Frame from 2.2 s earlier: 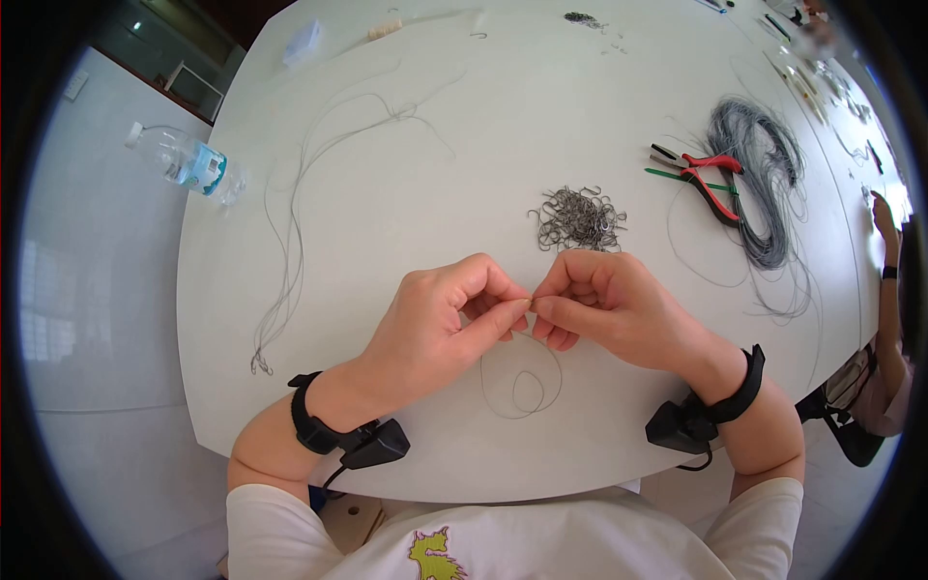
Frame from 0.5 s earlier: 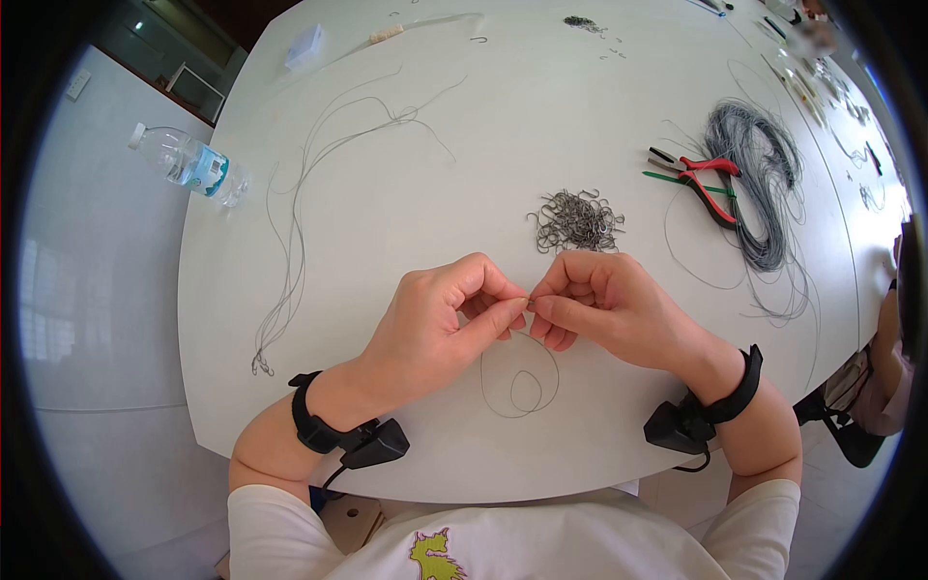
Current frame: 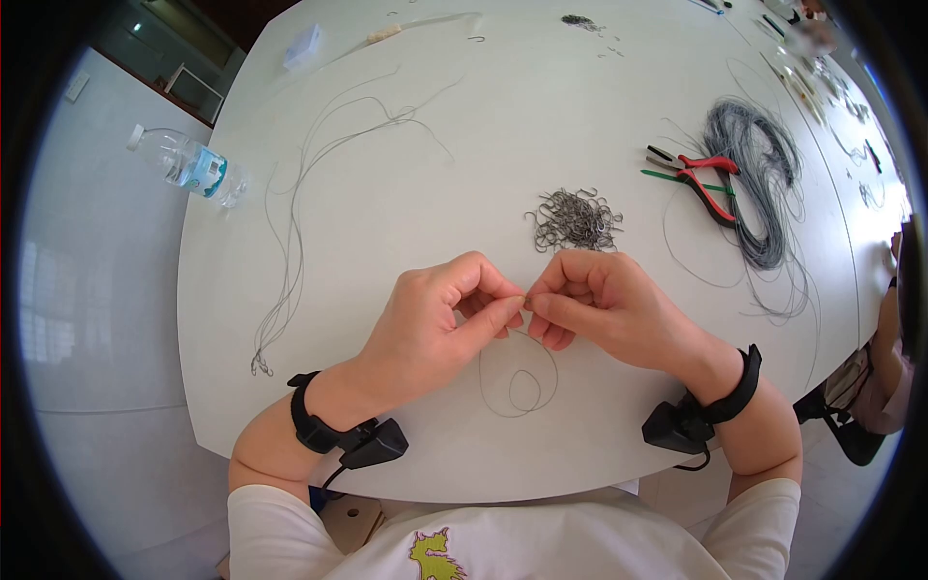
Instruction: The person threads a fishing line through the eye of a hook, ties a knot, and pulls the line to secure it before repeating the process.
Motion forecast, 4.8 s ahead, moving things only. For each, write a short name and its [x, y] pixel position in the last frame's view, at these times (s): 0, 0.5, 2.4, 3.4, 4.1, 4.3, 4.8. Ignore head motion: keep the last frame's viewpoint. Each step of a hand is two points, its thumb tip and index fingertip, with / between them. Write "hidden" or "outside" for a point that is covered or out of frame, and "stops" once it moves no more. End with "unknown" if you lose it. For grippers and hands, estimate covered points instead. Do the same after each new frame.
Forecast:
fishing line with hook: [522, 320] [522, 322] [523, 316] [505, 254] [517, 269] [524, 279] [525, 213]
left hand: [510, 304]/[505, 306] [510, 304]/[505, 306] [509, 302]/[504, 304] [478, 253]/[477, 259] [494, 268]/[493, 268] [501, 280]/[498, 280] [456, 230]/[456, 239]

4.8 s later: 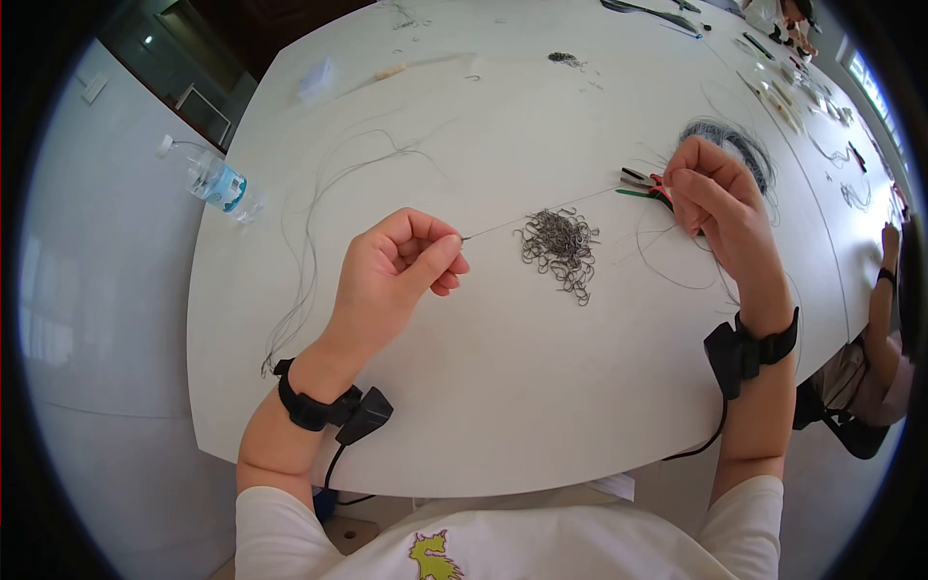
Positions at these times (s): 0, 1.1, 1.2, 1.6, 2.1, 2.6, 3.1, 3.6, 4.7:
fishing line with hook: [508, 223] [485, 233] [481, 237] [514, 292] [507, 290] [510, 296] [507, 291] [513, 296] [363, 335]
left hand: [452, 238]/[452, 247] [441, 229]/[441, 237] [448, 237]/[446, 245] [491, 295]/[487, 290] [488, 297]/[484, 288] [494, 296]/[491, 294] [491, 291]/[487, 288] [484, 280]/[496, 277] [268, 368]/[266, 366]
right hand: [673, 170]/[668, 186] [658, 277]/[669, 279] [647, 282]/[661, 283] [567, 304]/[566, 285] [522, 300]/[521, 308] [524, 300]/[528, 313] [524, 305]/[523, 293] [531, 306]/[533, 310] [606, 254]/[610, 254]

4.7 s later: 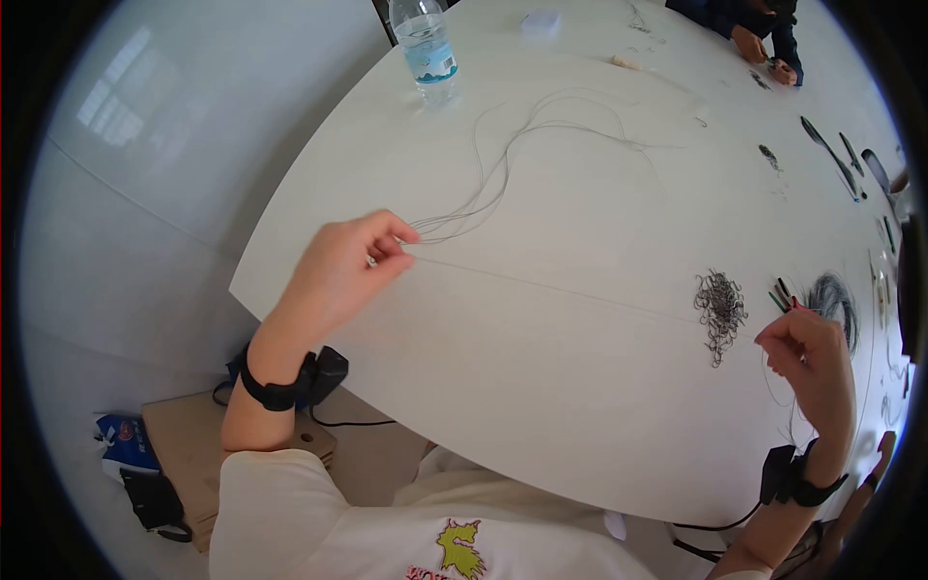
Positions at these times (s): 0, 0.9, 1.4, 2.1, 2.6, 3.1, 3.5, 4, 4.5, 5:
bunch of hooked fishing lines: [503, 162] [502, 178] [547, 214] [699, 249] [880, 407] [858, 442] [779, 458] [708, 469] [691, 469] [784, 461]
left hand: [408, 260]/[407, 257] [409, 259]/[401, 257] [450, 290]/[444, 280] [468, 288]/[464, 282] [552, 336]/[560, 352] [666, 306]/[674, 322] [646, 331]/[664, 360] [653, 346]/[681, 367] [622, 346]/[659, 380] [619, 346]/[635, 353]
right hand: [768, 342]/[770, 343] [657, 294]/[651, 277] [528, 291]/[543, 290] [878, 235]/[862, 299] unknown

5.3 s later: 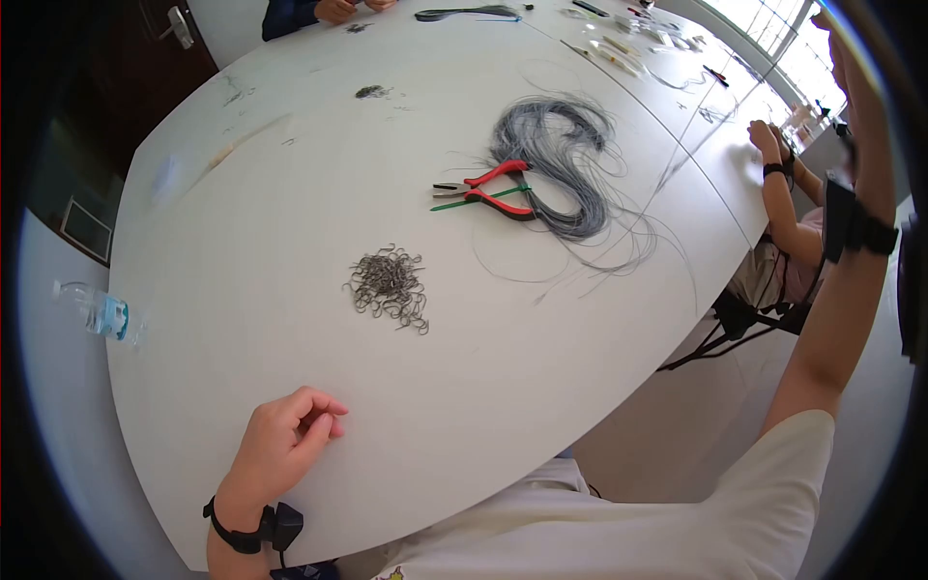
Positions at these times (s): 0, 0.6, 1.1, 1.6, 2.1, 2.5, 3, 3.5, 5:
bunch of hooked fishing lines: [696, 145] [783, 131] [622, 410] [813, 156] [685, 140] [758, 148] [637, 132] [681, 138] [763, 102]
left hand: [323, 418]/[335, 414] [326, 418]/[337, 417] [356, 409]/[359, 403] [611, 279]/[611, 241] [603, 250]/[595, 246] [553, 237]/[547, 240] [548, 219]/[544, 200] [562, 200]/[557, 186] [441, 373]/[440, 356]

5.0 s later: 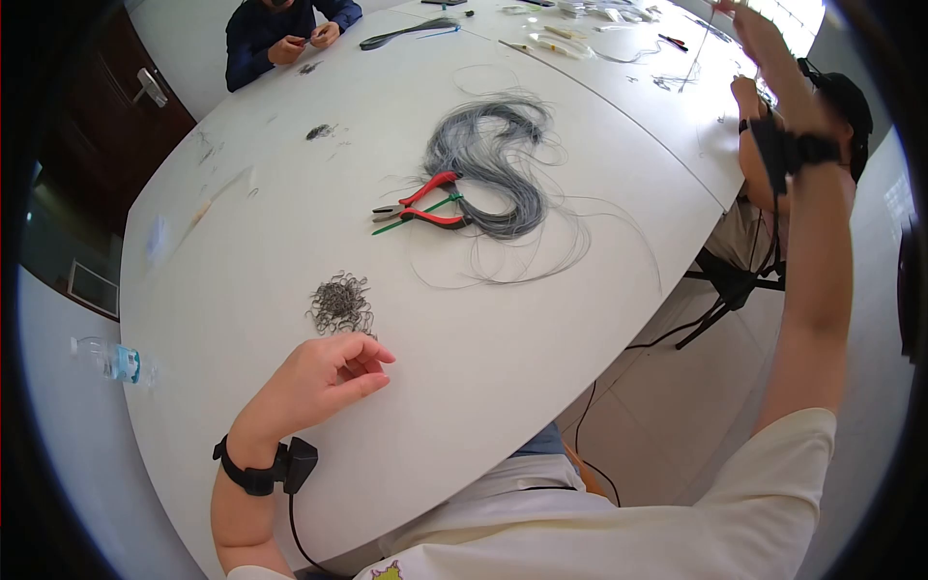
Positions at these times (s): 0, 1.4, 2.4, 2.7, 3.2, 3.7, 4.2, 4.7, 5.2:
bunch of hooked fishing lines: [699, 51] [640, 169] stops
single fishing line: hidden [468, 254] [256, 400] [258, 397] [321, 357] [305, 363] [325, 375] [325, 375] [212, 453]
left hand: [383, 380]/[383, 365] [370, 447]/[371, 420] [171, 440]/[173, 437] [159, 456]/[158, 454] [317, 368]/[312, 356] [307, 364]/[306, 369] [321, 376]/[317, 358] [336, 369]/[334, 367] [312, 339]/[310, 348]
right hand: outside/[717, 4] [502, 255]/[489, 249] [352, 344]/[359, 338] [357, 332]/[372, 333] [332, 351]/[347, 354] [326, 331]/[341, 336] [342, 360]/[345, 352] [345, 359]/[347, 351] [363, 294]/[368, 289]

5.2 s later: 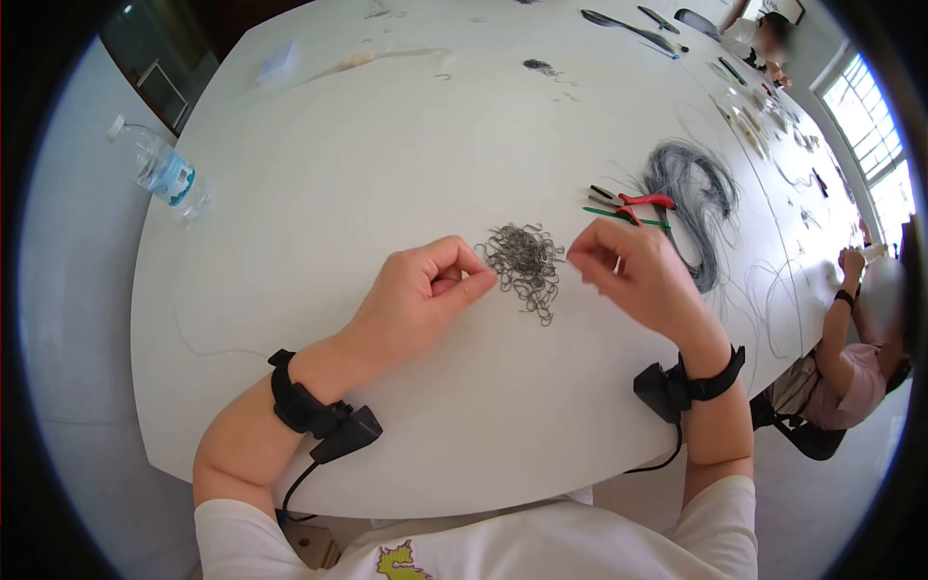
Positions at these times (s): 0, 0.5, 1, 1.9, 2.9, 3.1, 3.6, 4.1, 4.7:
single fishing line: [261, 357] [249, 351] [256, 337] [254, 344] [253, 338] [254, 339] [252, 338] [243, 340] [243, 339]
small metal fishing hook: hidden hidden hidden hidden [552, 239] [553, 237] [559, 218] [491, 261] [498, 269]
right hand: [577, 270]/[581, 267] [574, 245]/[578, 237] [549, 234]/[557, 223] [569, 247]/[572, 244] [578, 239]/[572, 232] [568, 241]/[568, 232] [570, 230]/[566, 226] [510, 267]/[499, 254] [518, 269]/[520, 265]

